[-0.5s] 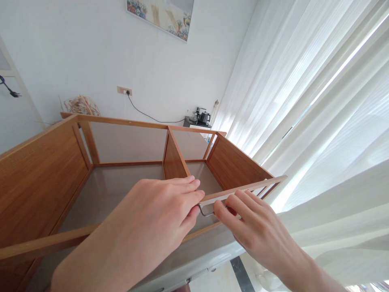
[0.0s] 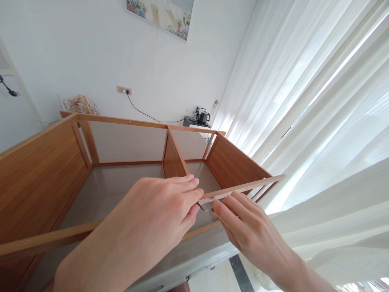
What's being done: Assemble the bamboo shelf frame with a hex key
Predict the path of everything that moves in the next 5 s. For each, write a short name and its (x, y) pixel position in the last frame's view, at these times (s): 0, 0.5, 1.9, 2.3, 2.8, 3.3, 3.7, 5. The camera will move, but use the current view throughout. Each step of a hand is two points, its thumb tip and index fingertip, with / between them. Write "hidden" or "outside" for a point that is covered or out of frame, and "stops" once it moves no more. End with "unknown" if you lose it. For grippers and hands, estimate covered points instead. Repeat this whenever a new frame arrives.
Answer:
silver L-shaped hex key: (205, 210) (201, 214) (203, 213) (202, 214) (202, 213) (214, 219) (193, 225) hidden
left hand: (194, 200)/(201, 198) (193, 199)/(202, 197) (193, 201)/(203, 193) (194, 200)/(202, 195) (194, 199)/(201, 196) (198, 200)/(201, 199) (202, 206)/(198, 199) (11, 195)/(14, 192)
right hand: (225, 210)/(219, 223) (215, 216)/(209, 226) (213, 216)/(210, 226) (211, 218)/(204, 224) (212, 218)/(205, 224) (218, 225)/(208, 227) (195, 234)/(184, 235) unknown

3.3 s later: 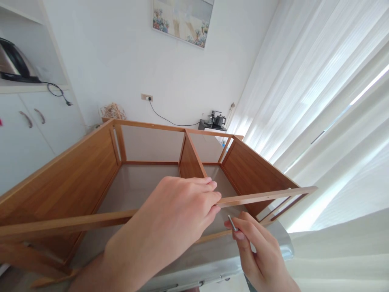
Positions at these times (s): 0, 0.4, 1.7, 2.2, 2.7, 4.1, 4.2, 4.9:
silver L-shaped hex key: (233, 225) (211, 228) hidden (168, 242) (170, 242) (194, 268) (196, 266) hidden
small metal screw: hidden hidden hidden (68, 149) outside (192, 262) (193, 261) hidden
left hand: (217, 203)/(220, 203) (221, 210)/(216, 202) (67, 182)/(68, 180) (78, 126)/(74, 137) unknown
right hand: (237, 232)/(227, 232) (212, 238)/(202, 237) unknown

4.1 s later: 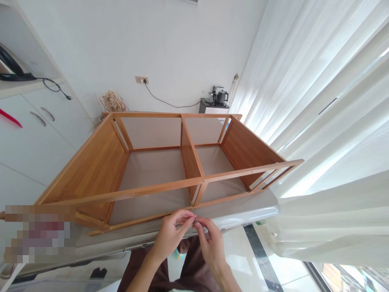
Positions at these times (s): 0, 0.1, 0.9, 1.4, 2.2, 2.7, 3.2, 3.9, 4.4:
silver L-shaped hex key: (196, 221) (197, 220) hidden hidden (192, 215) (192, 213) (193, 212) (200, 215) (197, 221)
left hand: (193, 218)/(194, 218) (194, 218)/(195, 216) (183, 213)/(190, 206) (189, 213)/(188, 205) (181, 210)/(189, 204) (182, 209)/(190, 204) (186, 209)/(189, 206) (187, 210)/(191, 208) (190, 213)/(191, 210)

